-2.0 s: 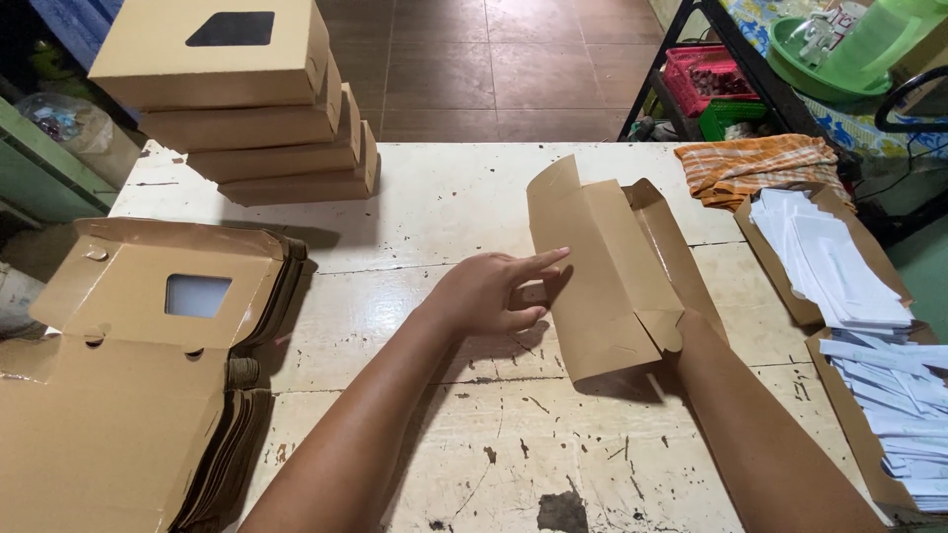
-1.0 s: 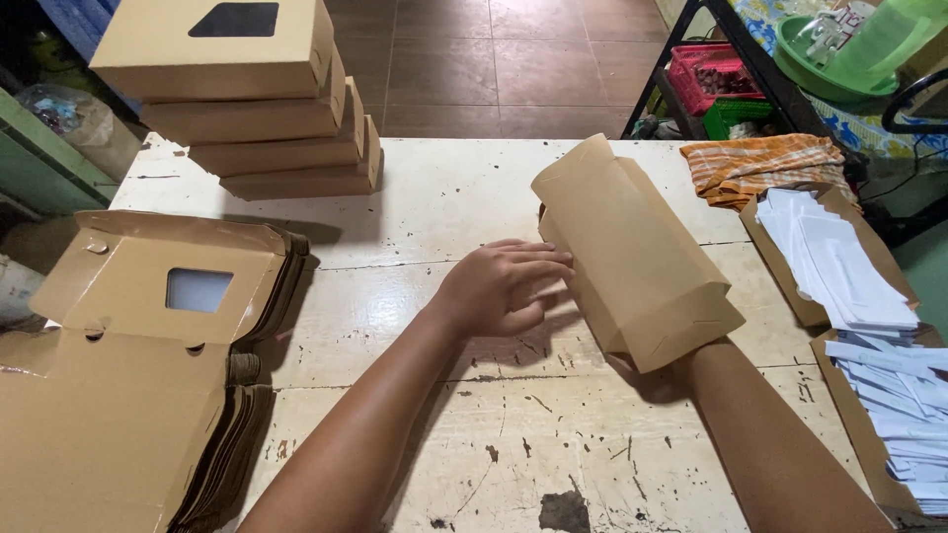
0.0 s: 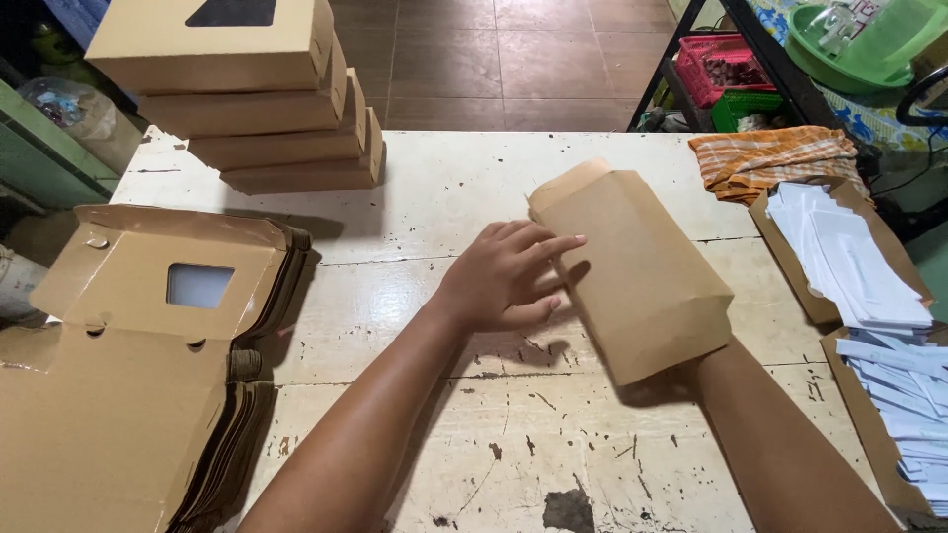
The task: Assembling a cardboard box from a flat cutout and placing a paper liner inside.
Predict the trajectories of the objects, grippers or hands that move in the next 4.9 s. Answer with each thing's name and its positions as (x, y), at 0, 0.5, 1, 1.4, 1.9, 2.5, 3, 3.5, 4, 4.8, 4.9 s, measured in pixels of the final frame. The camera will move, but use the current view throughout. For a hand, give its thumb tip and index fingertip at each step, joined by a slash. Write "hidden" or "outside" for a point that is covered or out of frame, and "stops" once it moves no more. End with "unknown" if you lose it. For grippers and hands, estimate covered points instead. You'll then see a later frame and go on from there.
brown cardboard box with window lid: (634, 272) (586, 310) (574, 381) (555, 346) (542, 331) (520, 309) (495, 326) (493, 333) (485, 330) (493, 337) (492, 337)
left hand: (555, 304)/(578, 240) (424, 191)/(436, 141) (502, 259)/(525, 224) (472, 239)/(488, 232) (541, 306)/(565, 266) (506, 276)/(496, 243) (543, 268)/(548, 250) (554, 262)/(562, 254) (568, 275)/(572, 269) (574, 285)/(578, 279) (575, 285)/(579, 280)
right hand: (548, 292)/(531, 274) (538, 333)/(551, 321) (543, 401)/(567, 386) (552, 362)/(549, 322) (572, 342)/(550, 321) (603, 251)/(623, 231) (574, 266)/(579, 256) (648, 236)/(601, 249) (600, 266)/(604, 282) (590, 284)/(617, 291) (590, 283)/(616, 289)

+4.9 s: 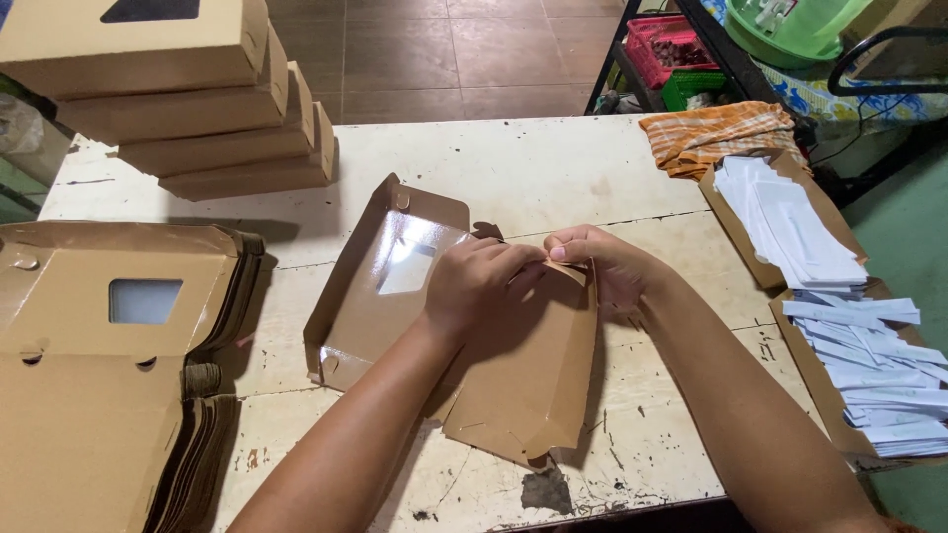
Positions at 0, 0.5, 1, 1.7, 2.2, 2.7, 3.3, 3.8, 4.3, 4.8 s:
left hand: (537, 265)/(540, 260) (539, 263)/(541, 261) (538, 260)/(542, 257) (529, 258)/(535, 251) (520, 250)/(522, 240) (519, 247)/(521, 239) (523, 248)/(517, 247) (523, 250)/(520, 244) (526, 251)/(527, 239) (528, 252)/(530, 241)
right hand: (550, 262)/(576, 266) (551, 264)/(553, 259) (540, 254)/(547, 253) (534, 232)/(555, 251) (549, 231)/(531, 244) (543, 238)/(534, 246) (541, 254)/(533, 247) (539, 251)/(531, 244) (565, 244)/(510, 218) (571, 251)/(512, 213)

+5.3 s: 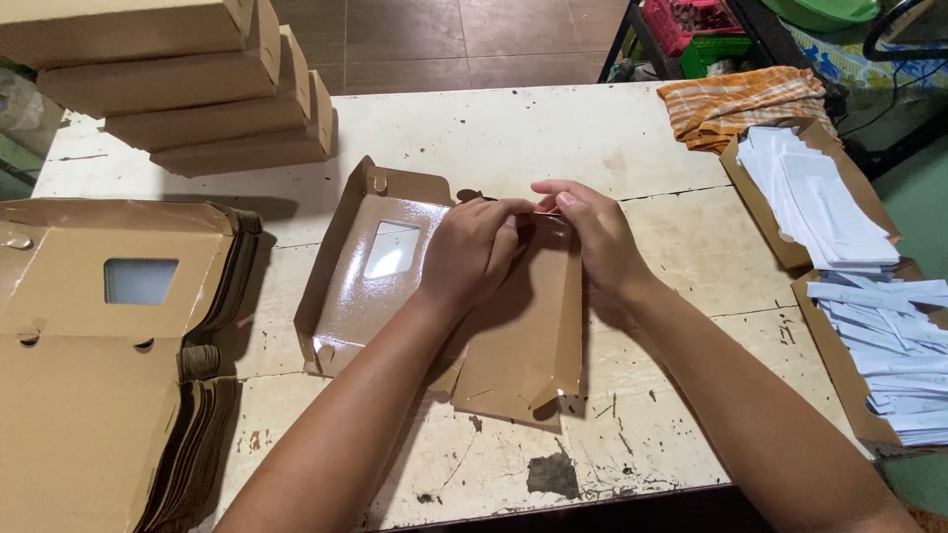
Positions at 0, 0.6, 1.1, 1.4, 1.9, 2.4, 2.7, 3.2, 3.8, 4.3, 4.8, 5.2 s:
brown cardboard box with window lid: (447, 293) (449, 289) (512, 271) (518, 266) (510, 238) (506, 227) (503, 226) stops
left hand: (509, 217)/(531, 210) (501, 224)/(529, 197) (582, 412)/(610, 314) (580, 395)/(594, 338) (575, 300)/(582, 288) (553, 245)/(564, 243) (549, 245)/(566, 242) (560, 256)/(582, 258) (569, 253)/(582, 258) (566, 248)/(579, 255) (570, 247)/(584, 253) (570, 245)/(586, 237)
right hand: (559, 197)/(525, 191) (554, 216)/(540, 224) (608, 210)/(603, 221) (610, 198)/(616, 204) (668, 186)/(648, 172) (626, 231)/(628, 241) (622, 230)/(632, 243) (588, 242)/(619, 244) (583, 244)/(617, 248) (589, 251)/(606, 219) (591, 253)/(599, 208) (595, 232)/(593, 204)

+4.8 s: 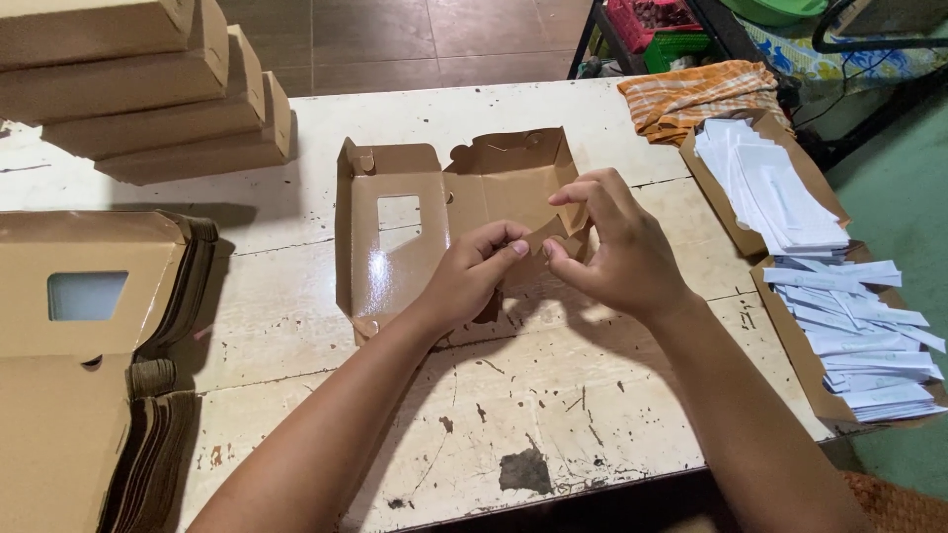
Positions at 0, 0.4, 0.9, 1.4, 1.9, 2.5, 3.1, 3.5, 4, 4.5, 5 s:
brown cardboard box with window lid: (459, 228) (458, 228) (460, 229) (455, 230) (457, 230) (529, 134) (486, 158) (563, 153) (596, 206) (601, 210) (595, 215)
left hand: (530, 244)/(545, 249) (530, 241)/(546, 234) (528, 245)/(541, 229) (533, 250)/(545, 230) (535, 256)/(546, 254) (512, 254)/(507, 270) (457, 194)/(469, 197) (497, 226)/(495, 167) (525, 254)/(527, 184) (514, 258)/(533, 193) (501, 255)/(530, 190)
right hand: (552, 249)/(557, 204) (554, 228)/(551, 200) (554, 225)/(547, 198) (552, 219)/(545, 192) (555, 260)/(559, 253) (579, 205)/(590, 205) (530, 256)/(534, 252) (519, 255)/(524, 244) (534, 256)/(542, 246) (568, 261)/(570, 254) (565, 269)/(565, 262)

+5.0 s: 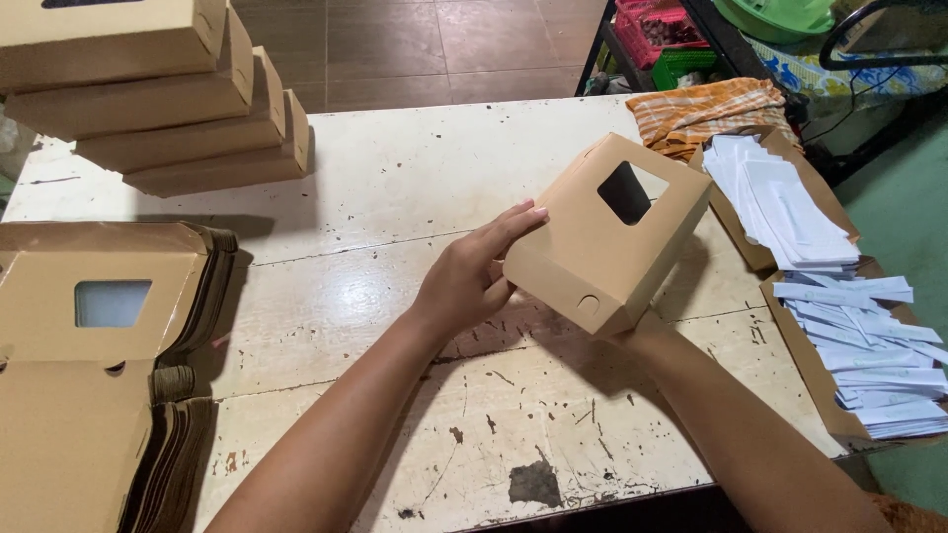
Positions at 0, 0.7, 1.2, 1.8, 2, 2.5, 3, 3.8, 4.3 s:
brown cardboard box with window lid: (607, 232) (616, 238) (544, 175) (551, 173) (537, 169) (515, 203) (500, 191) (485, 167) (484, 177)
left hand: (514, 272)/(544, 209) (521, 267)/(532, 220) (491, 228)/(502, 273) (498, 234)/(510, 270) (461, 207)/(483, 220) (415, 187)/(430, 213) (436, 195)/(343, 132) (542, 274)/(534, 255) (537, 269)/(536, 254)
right hand: (577, 284)/(576, 277) (544, 261)/(537, 252) (536, 262)/(528, 256) (533, 270)/(532, 267) (559, 242)/(555, 222) (616, 191)/(594, 205) (597, 209)/(584, 197) (564, 247)/(553, 214) (553, 256)/(553, 221)

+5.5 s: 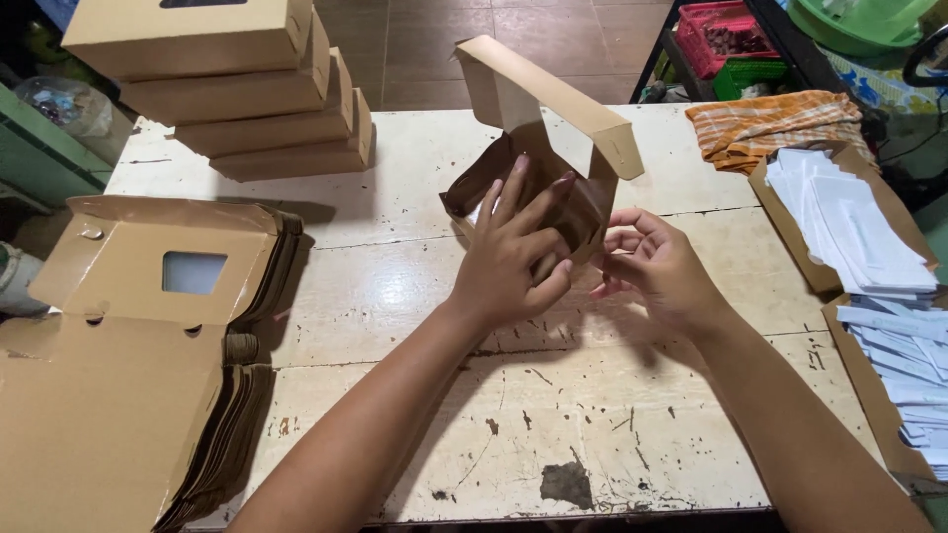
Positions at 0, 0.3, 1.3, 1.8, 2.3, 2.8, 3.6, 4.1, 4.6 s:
brown cardboard box with window lid: (541, 166) (540, 168) (569, 165) (586, 171) (589, 228) (550, 222) (526, 205) stops
left hand: (571, 264)/(562, 260) (571, 258)/(561, 248) (583, 262)/(574, 255) (611, 286)/(581, 277) (611, 338)/(601, 263) (602, 280)/(563, 228) (597, 260)/(579, 251) (594, 245)/(586, 235) (601, 254)/(597, 246)
right hand: (593, 258)/(596, 222) (596, 256)/(601, 222) (585, 262)/(595, 232) (619, 257)/(670, 194) (629, 246)/(685, 232) (623, 260)/(651, 237) (596, 268)/(613, 269) (626, 246)/(636, 251) (613, 250)/(630, 256)

